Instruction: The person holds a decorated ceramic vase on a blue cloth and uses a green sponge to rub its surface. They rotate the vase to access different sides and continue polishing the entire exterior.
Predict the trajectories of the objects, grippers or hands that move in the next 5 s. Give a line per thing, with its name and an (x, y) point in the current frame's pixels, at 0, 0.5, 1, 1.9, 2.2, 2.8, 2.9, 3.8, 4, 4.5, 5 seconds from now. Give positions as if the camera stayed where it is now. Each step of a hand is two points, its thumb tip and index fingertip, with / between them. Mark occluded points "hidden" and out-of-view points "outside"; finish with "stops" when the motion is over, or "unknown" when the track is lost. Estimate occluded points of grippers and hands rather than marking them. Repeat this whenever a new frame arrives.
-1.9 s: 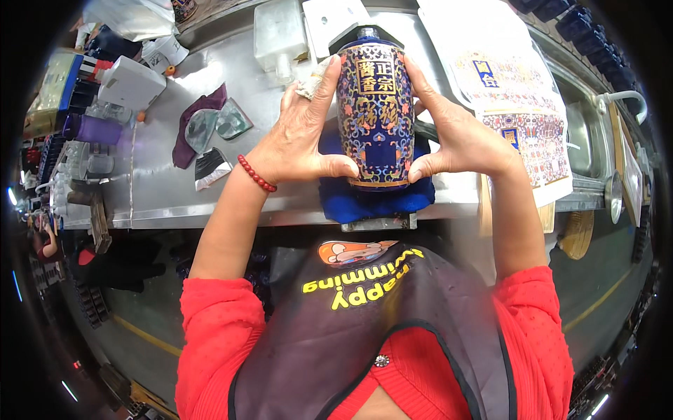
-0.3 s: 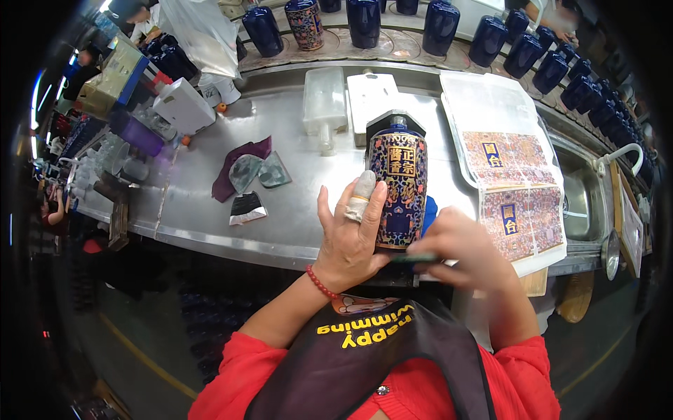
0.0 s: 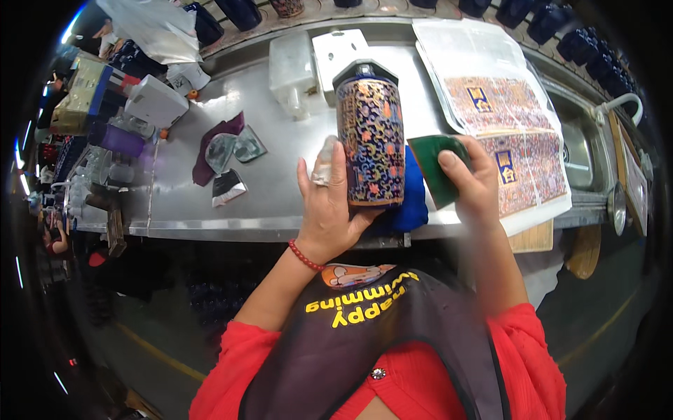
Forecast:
green scraper sponge: (437, 168) (424, 175) (418, 181) (416, 182) (415, 184) (418, 180) (418, 179) (411, 184) (407, 192) (407, 178) (373, 64)
left hand: (383, 211)/(335, 145) (376, 204)/(372, 157) (360, 207)/(370, 170) (382, 178)/(345, 97) (399, 175)/(357, 86) (401, 205)/(358, 108) (412, 229)/(386, 132) (386, 243)/(354, 166) (389, 245)/(362, 171) (394, 247)/(375, 189) (376, 235)/(346, 180)
right hand: (441, 155)/(439, 155) (428, 159)/(422, 155) (420, 164)/(410, 159) (418, 166)/(412, 166) (418, 167)/(411, 169) (422, 162)/(414, 160) (422, 161)/(415, 160) (406, 190)/(405, 169) (402, 200)/(403, 180) (408, 187)/(398, 168) (373, 85)/(372, 66)

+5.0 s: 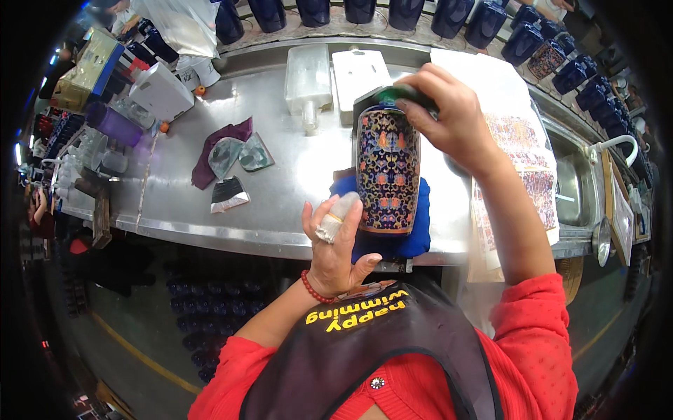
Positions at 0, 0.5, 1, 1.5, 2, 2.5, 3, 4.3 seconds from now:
green scraper sponge: (405, 96) hidden hidden hidden (401, 230) (390, 252) (446, 223) (438, 228)
left hand: (382, 260)/(357, 204) (399, 244)/(367, 153) (407, 239)/(378, 147) (425, 228)/(403, 138) (381, 232)/(348, 172) (387, 232)/(354, 163) (381, 250)/(388, 227) (374, 246)/(391, 235)
right hand: (401, 116)/(403, 97) (427, 187)/(412, 147) (426, 191)/(409, 151) (430, 189)/(414, 150) (404, 225)/(393, 214) (413, 250)/(403, 242) (445, 221)/(450, 208) (436, 227)/(439, 214)

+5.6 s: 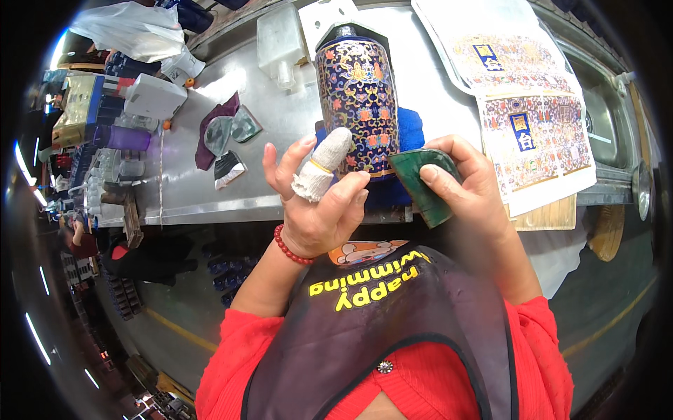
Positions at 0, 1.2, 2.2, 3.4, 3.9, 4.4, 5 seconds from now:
green scraper sponge: (425, 183) (422, 203) stops
left hand: (360, 189)/(362, 179) (364, 168)/(364, 157) (352, 188)/(362, 176) (366, 210)/(380, 180) (367, 211)/(376, 185) (370, 174)/(366, 164) (362, 166)/(356, 162)
right hand: (421, 172)/(419, 159) (417, 192)/(416, 182) (413, 186)/(414, 182) (415, 189)/(415, 183) (420, 190)/(420, 183) (420, 192)/(420, 185) (414, 191)/(415, 185)

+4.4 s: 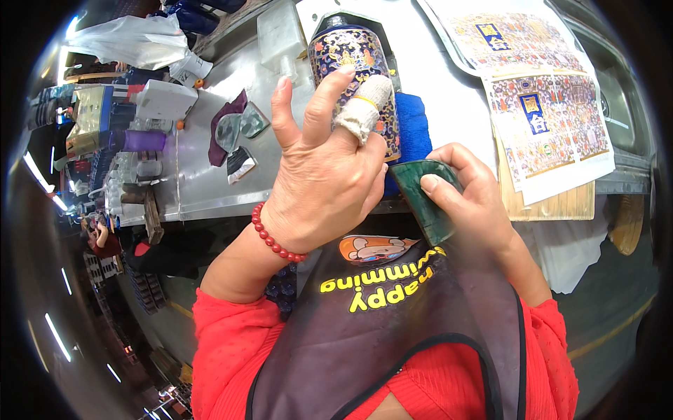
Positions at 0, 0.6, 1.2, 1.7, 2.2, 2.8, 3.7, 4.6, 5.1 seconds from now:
green scraper sponge: (427, 196) (423, 195) (422, 194) (419, 194) (423, 194) (417, 193) (423, 192) (399, 177) (421, 109)
left hand: (372, 163)/(366, 153) (361, 155)/(354, 151) (363, 160)/(361, 141) (367, 161)/(362, 128) (363, 162)/(352, 130) (367, 162)/(355, 129) (369, 160)/(343, 120) (376, 167)/(330, 108) (374, 175)/(377, 148)
right hand: (424, 180)/(425, 172) (418, 178)/(420, 173) (418, 176)/(418, 170) (418, 175)/(418, 169) (419, 174)/(418, 170) (415, 174)/(414, 167) (422, 173)/(421, 165) (414, 170)/(404, 157) (419, 134)/(417, 117)

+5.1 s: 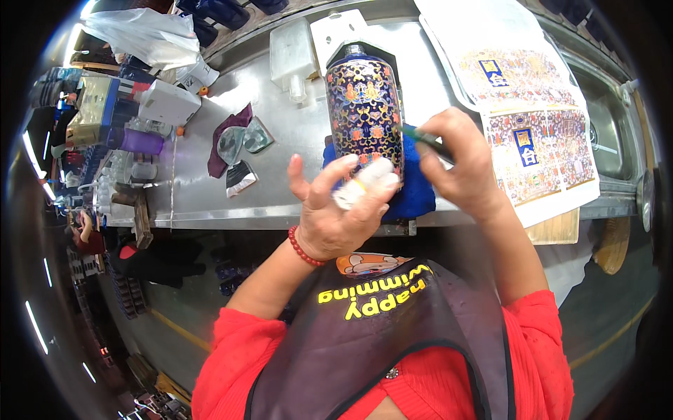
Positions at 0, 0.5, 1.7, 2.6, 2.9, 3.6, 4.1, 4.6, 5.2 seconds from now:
green scraper sponge: (426, 142) (378, 211) (399, 187) (397, 228) (399, 218) (437, 176) (428, 184) (424, 181) (426, 190)
left hand: (375, 200)/(383, 175) (375, 194)/(318, 137) (390, 196)/(331, 125) (356, 180)/(331, 119) (370, 198)/(331, 123) (380, 194)/(333, 116) (387, 190)/(333, 118) (378, 195)/(332, 124) (364, 185)/(343, 149)
right hand: (422, 165)/(422, 149) (398, 188)/(387, 183) (414, 194)/(409, 185) (414, 222)/(398, 210) (419, 216)/(404, 203) (429, 179)/(438, 168) (422, 171)/(430, 164) (426, 171)/(429, 149) (422, 186)/(424, 148)

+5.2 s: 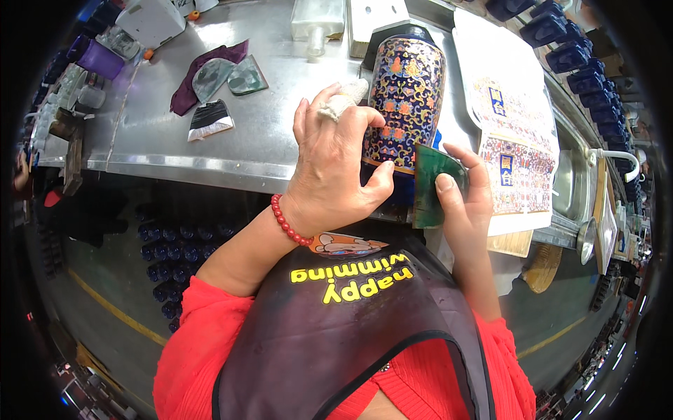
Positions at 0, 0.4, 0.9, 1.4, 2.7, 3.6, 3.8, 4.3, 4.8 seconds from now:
green scraper sponge: (437, 184) (438, 184) (437, 189) (426, 200) hidden hidden hidden hidden (455, 69)
left hand: (377, 162)/(377, 119) (384, 164)/(379, 115) (382, 165)/(380, 115) (363, 163)/(370, 116) (357, 191)/(376, 158) (365, 197)/(373, 157) (381, 182)/(360, 102) (412, 129)/(388, 50) (416, 123)/(399, 51)
right hand: (438, 179)/(444, 145) (439, 177)/(444, 147) (438, 182)/(443, 150) (426, 191)/(427, 160) (431, 200)/(400, 165) (440, 188)/(415, 150) (441, 162)/(435, 115) (426, 109)/(430, 62) (425, 103)/(424, 55)

